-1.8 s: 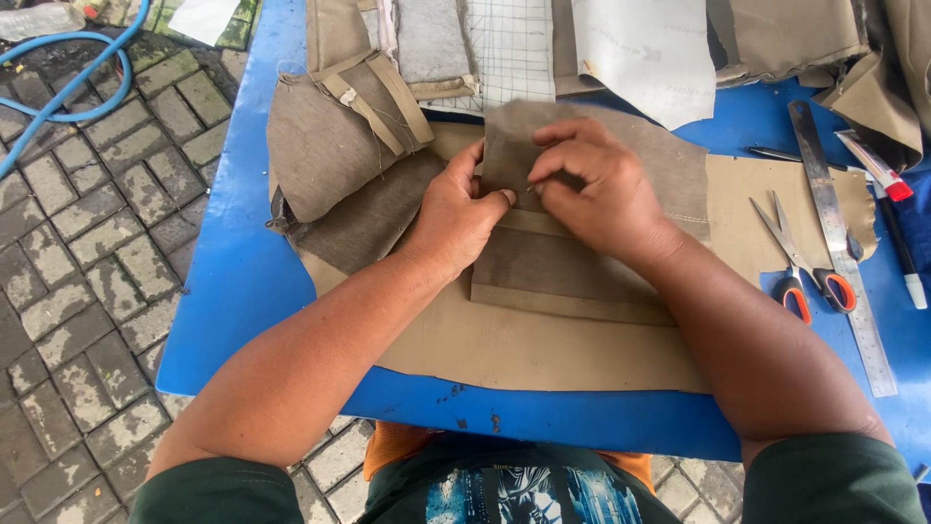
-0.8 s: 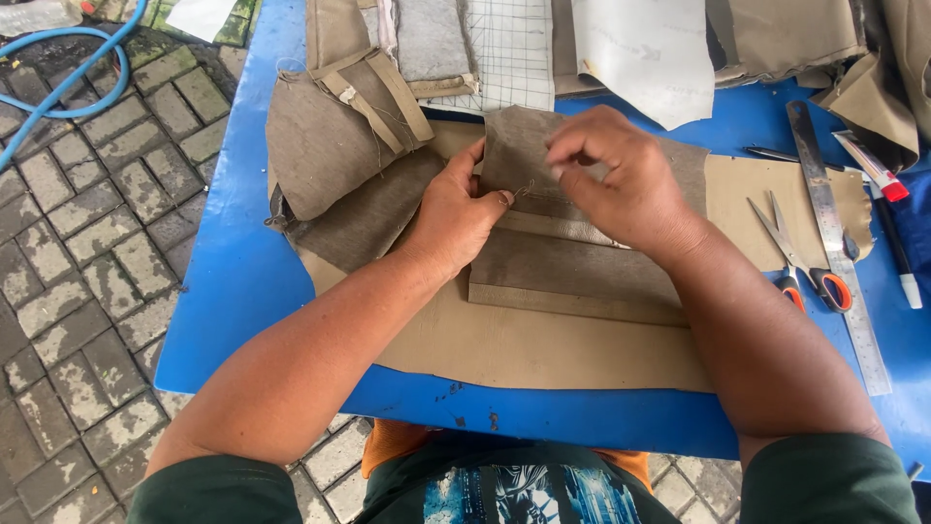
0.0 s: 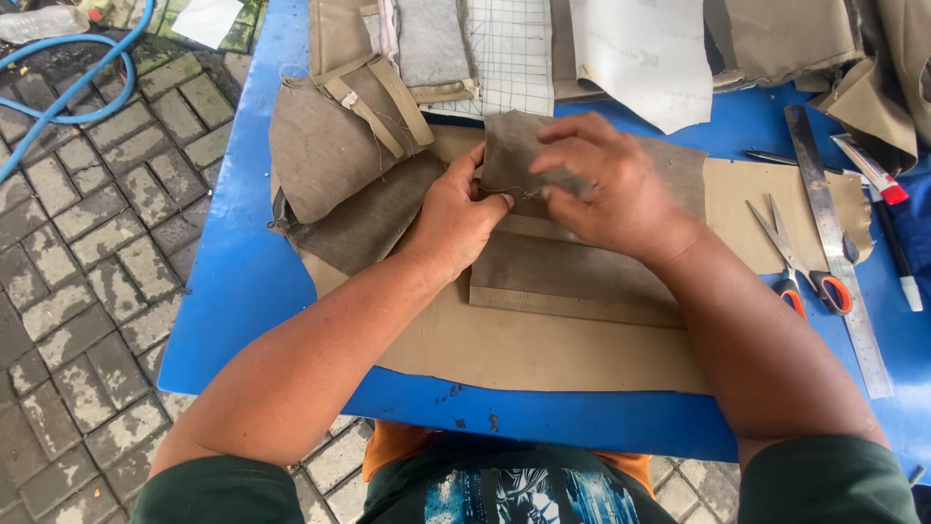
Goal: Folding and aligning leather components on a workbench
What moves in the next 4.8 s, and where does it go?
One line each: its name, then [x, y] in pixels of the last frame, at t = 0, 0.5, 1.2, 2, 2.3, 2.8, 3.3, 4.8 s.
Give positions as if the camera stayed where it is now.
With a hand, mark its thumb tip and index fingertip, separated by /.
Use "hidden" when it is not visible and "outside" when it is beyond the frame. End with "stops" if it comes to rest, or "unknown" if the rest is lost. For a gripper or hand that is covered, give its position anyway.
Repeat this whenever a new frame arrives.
left hand: [510, 198]/[501, 146] [515, 201]/[502, 144] [517, 199]/[525, 174] [509, 196]/[517, 196] [490, 186]/[491, 195] [492, 210]/[494, 141] [483, 211]/[492, 149] [488, 212]/[492, 141]
right hand: [553, 182]/[540, 173] [576, 161]/[564, 160] [539, 185]/[534, 176] [523, 212]/[520, 188] [526, 214]/[521, 194] [522, 199]/[513, 192] [528, 195]/[520, 189] [519, 205]/[526, 203]

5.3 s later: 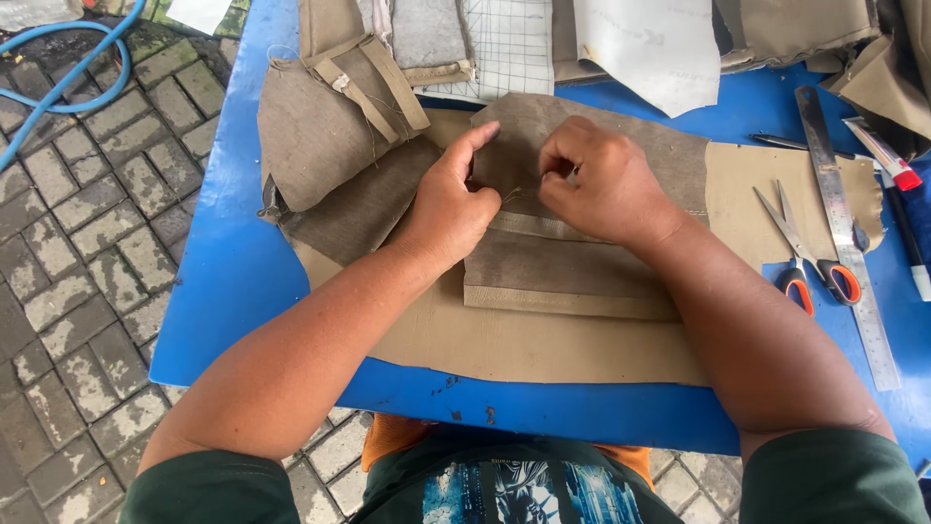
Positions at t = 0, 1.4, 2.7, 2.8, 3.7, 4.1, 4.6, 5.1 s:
left hand: [487, 196]/[496, 122] [492, 203]/[503, 129] [502, 191]/[500, 130] [499, 187]/[497, 131] [493, 187]/[499, 133] [502, 189]/[508, 137] stops
right hand: [550, 177]/[547, 178] [538, 172]/[537, 163] [551, 161]/[546, 154] [553, 157]/[552, 145] [539, 169]/[525, 150] [543, 152]/[538, 150] [557, 156]/[542, 137] [543, 172]/[534, 167]

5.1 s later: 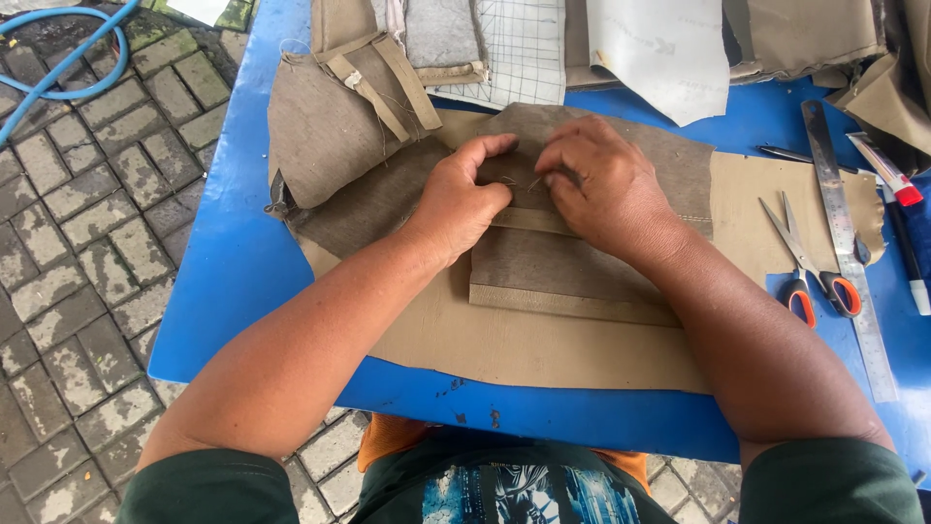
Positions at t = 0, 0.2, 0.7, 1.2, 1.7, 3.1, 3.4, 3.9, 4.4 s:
left hand: [502, 196]/[518, 141] [496, 188]/[512, 140] [519, 197]/[506, 110] [520, 193]/[516, 95] [545, 205]/[531, 194] [528, 200]/[530, 191] [522, 214]/[523, 207] [528, 201]/[527, 197] [523, 203]/[521, 199]
right hand: [553, 175]/[545, 170] [551, 181]/[540, 168] [555, 165]/[555, 163] [563, 136]/[567, 154] [549, 143]/[549, 149] [548, 183]/[552, 184] [550, 182]/[564, 195] [564, 184]/[558, 183] [553, 182]/[554, 190]

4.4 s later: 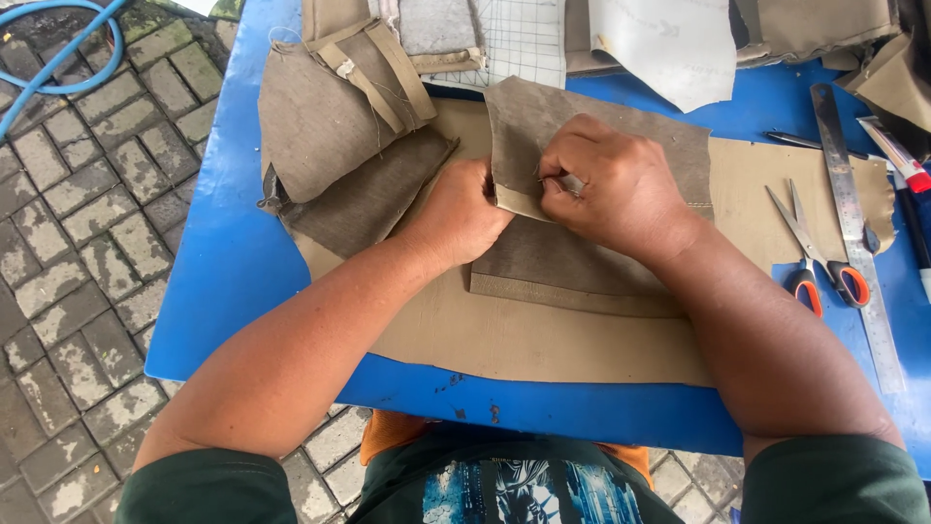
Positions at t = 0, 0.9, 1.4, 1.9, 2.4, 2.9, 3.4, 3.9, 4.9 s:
left hand: [522, 195]/[519, 191] [524, 190]/[509, 205] [523, 193]/[506, 205] [524, 194]/[505, 204] [522, 196]/[504, 206] [524, 193]/[513, 204] [525, 192]/[511, 204] [529, 188]/[521, 198] [523, 193]/[500, 204]
right hand: [551, 174]/[553, 182] [585, 145]/[574, 159] [556, 179]/[540, 176] [574, 169]/[568, 166] [553, 171]/[541, 180] [571, 172]/[561, 163] [578, 159]/[562, 150] [578, 160]/[567, 163] [578, 183]/[564, 181]

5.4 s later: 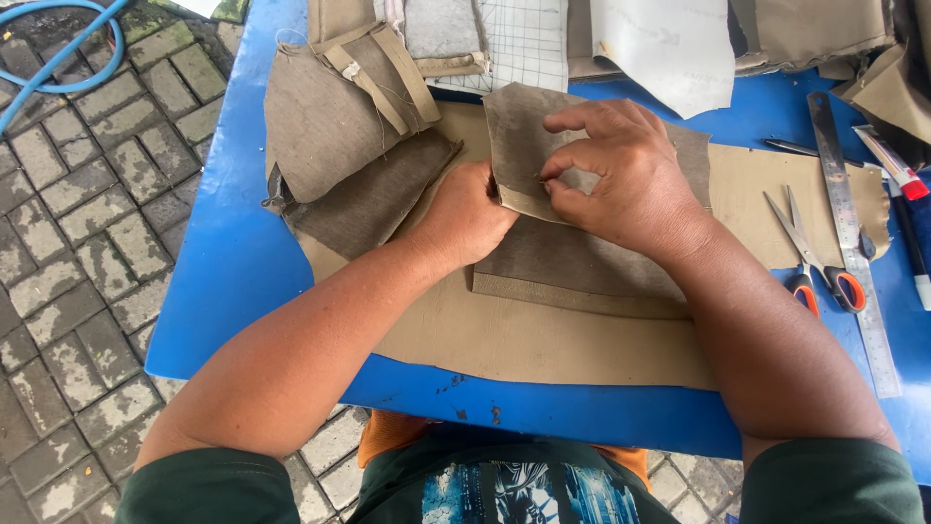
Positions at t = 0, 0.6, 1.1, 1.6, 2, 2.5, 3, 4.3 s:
left hand: [530, 196]/[514, 206] [528, 193]/[505, 208] [533, 185]/[544, 181] [525, 202]/[536, 196] [523, 199]/[511, 206] [520, 202]/[535, 185] [520, 195]/[532, 184] [516, 198]/[518, 212]
right hand: [558, 179]/[550, 179] [600, 158]/[587, 163] [547, 178]/[547, 167] [568, 158]/[568, 145] [568, 153]/[562, 128] [556, 177]/[553, 168] [570, 177]/[576, 179] [585, 159]/[578, 151]

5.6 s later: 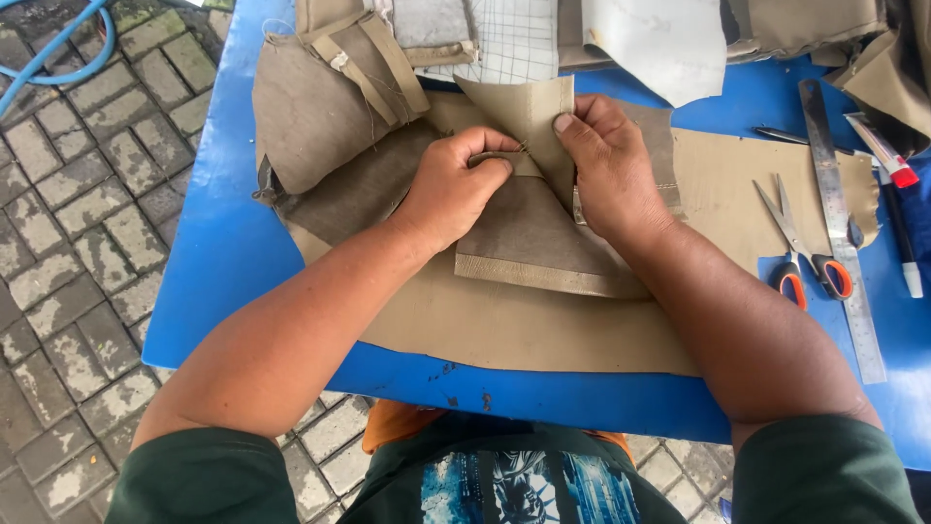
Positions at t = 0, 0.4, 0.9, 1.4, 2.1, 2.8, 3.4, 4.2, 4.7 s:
brown stitched leather panel with tan seams: [570, 201] [572, 196] [592, 204] [578, 188] [627, 206] stops
left hand: [504, 165]/[522, 157] [503, 162]/[500, 179] [519, 171]/[519, 179] [504, 141]/[499, 145] [575, 160]/[576, 155] [560, 131]/[562, 131] [563, 165]/[557, 168] [550, 176]/[537, 188] [560, 160]/[561, 165]
right hand: [564, 118]/[555, 121] [540, 139]/[541, 136] [539, 175]/[552, 167] [530, 161]/[543, 157] [596, 170]/[601, 170] [601, 165]/[604, 166] [586, 173]/[595, 179] [574, 187]/[595, 184] [585, 169]/[591, 169]

